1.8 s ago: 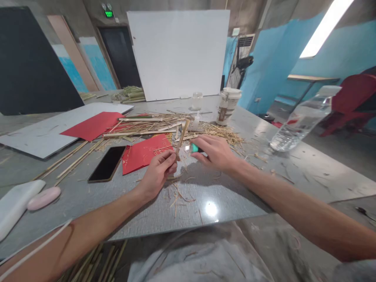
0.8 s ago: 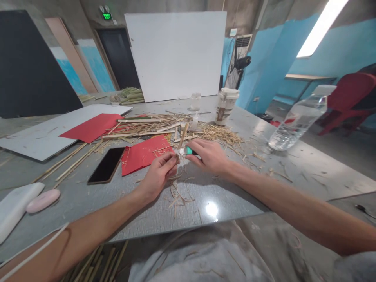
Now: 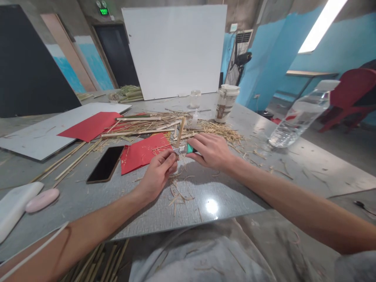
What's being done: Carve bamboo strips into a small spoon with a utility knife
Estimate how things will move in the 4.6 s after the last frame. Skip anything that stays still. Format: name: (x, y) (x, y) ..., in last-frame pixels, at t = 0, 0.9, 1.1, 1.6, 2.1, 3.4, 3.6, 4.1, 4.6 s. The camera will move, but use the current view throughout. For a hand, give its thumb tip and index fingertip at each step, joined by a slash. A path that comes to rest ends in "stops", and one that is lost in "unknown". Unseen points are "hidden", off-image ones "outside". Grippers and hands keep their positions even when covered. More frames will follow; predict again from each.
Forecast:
small carved bamboo spoon: (179, 139) (180, 140) (194, 149) (175, 139) (175, 139) (173, 142) (174, 145) (172, 144) (174, 142)
green and black utility knife: (194, 149) (196, 147) (230, 112) (194, 145) (195, 138) (186, 150) (195, 137) (191, 147) (187, 150)
left hand: (178, 153)/(175, 161) (180, 155)/(178, 164) (190, 163)/(184, 172) (178, 153)/(175, 158) (178, 156)/(175, 163) (170, 152)/(170, 158) (173, 154)/(172, 162) (171, 152)/(169, 160) (172, 150)/(171, 158)
right hand: (183, 154)/(188, 148) (188, 149)/(192, 144) (222, 112)/(220, 119) (185, 151)/(188, 146) (190, 138)/(196, 136) (179, 153)/(183, 155) (191, 136)/(195, 143) (182, 148)/(187, 153) (180, 152)/(185, 154)

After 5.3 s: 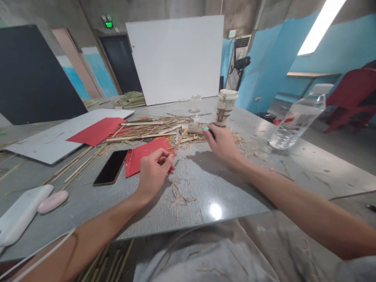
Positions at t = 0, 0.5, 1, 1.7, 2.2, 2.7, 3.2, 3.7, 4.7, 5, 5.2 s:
small carved bamboo spoon: (176, 145) (177, 146) (190, 155) (178, 160) (177, 163) (176, 159) (176, 158) (175, 159) (172, 161) stops
green and black utility knife: (210, 132) (189, 151) (226, 134) (205, 154) (204, 158) (202, 161) (194, 155) (191, 156) (189, 155) stops
left hand: (173, 156)/(172, 164) (175, 154)/(173, 162) (179, 165)/(177, 172) (181, 163)/(177, 160) (187, 168)/(185, 165) (179, 159)/(182, 163) (180, 154)/(180, 160) (185, 158)/(178, 163) (181, 154)/(177, 166) stops
right hand: (202, 130)/(204, 138) (181, 154)/(186, 155) (219, 117)/(216, 129) (192, 164)/(197, 164) (192, 174)/(197, 169) (192, 177)/(195, 174) (185, 162)/(191, 160) (184, 161)/(184, 156) (180, 160)/(185, 156) stops

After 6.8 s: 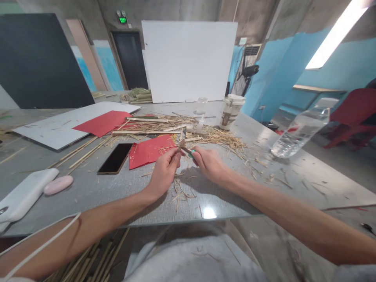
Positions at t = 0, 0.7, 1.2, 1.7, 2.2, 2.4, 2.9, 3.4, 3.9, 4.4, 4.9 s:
small carved bamboo spoon: (179, 151) (179, 157) (179, 159) (178, 157) (173, 158) (173, 179) (178, 197) (177, 198) (173, 198) (172, 191) (172, 190)
green and black utility knife: (194, 157) (196, 153) (196, 154) (194, 155) (191, 157) (193, 171) (191, 182) (190, 183) (198, 183) (191, 201) (192, 201)
left hand: (183, 153)/(185, 157) (186, 152)/(182, 157) (191, 157)/(185, 156) (187, 151)/(183, 160) (185, 152)/(176, 165) (177, 169)/(176, 178) (177, 182)/(179, 192) (178, 182)/(179, 192) (175, 182)/(175, 190) (175, 180)/(175, 195) (175, 179)/(178, 194)
right hand: (192, 152)/(193, 161) (187, 156)/(191, 153) (188, 157)/(191, 153) (185, 158)/(190, 154) (181, 162)/(188, 157) (181, 182)/(191, 175) (181, 188)/(188, 185) (181, 188)/(189, 187) (188, 184)/(190, 189) (185, 181)/(186, 203) (185, 177)/(182, 199)

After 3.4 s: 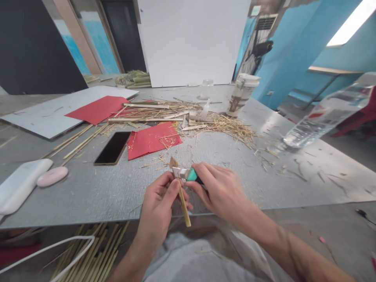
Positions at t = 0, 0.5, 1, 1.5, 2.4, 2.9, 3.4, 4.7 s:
small carved bamboo spoon: (182, 193) (177, 194) (175, 186) stops
green and black utility knife: (196, 176) (205, 176) (198, 197) (198, 197) stops
right hand: (186, 182)/(194, 180) (194, 178)/(196, 183) (191, 175)/(191, 198) (191, 170)/(186, 194) (191, 169)/(174, 171) stops

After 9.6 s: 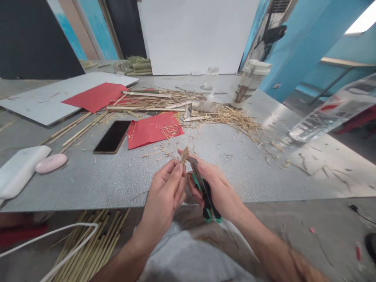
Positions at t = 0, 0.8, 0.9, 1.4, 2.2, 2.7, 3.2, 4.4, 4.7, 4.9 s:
small carved bamboo spoon: (180, 172) (181, 172) (181, 172) (180, 172) (180, 173) (180, 173) (180, 172) (182, 192) (189, 155) (195, 122)
green and black utility knife: (203, 189) (205, 190) (205, 189) (203, 188) (203, 189) (204, 188) (203, 188) (220, 175) (222, 157) (223, 128)
left hand: (186, 160)/(184, 178) (186, 162)/(187, 180) (184, 162)/(188, 180) (183, 161)/(186, 179) (184, 161)/(185, 179) (186, 161)/(185, 180) (184, 161)/(186, 180) (186, 177)/(191, 199) (194, 147)/(196, 167) (201, 116)/(200, 130)
right hand: (195, 160)/(174, 154) (192, 159)/(171, 157) (193, 159)/(171, 157) (195, 160)/(174, 154) (195, 159)/(173, 154) (194, 159)/(172, 154) (194, 158)/(172, 155) (192, 174)/(194, 162) (202, 140)/(198, 131) (203, 112)/(205, 108)

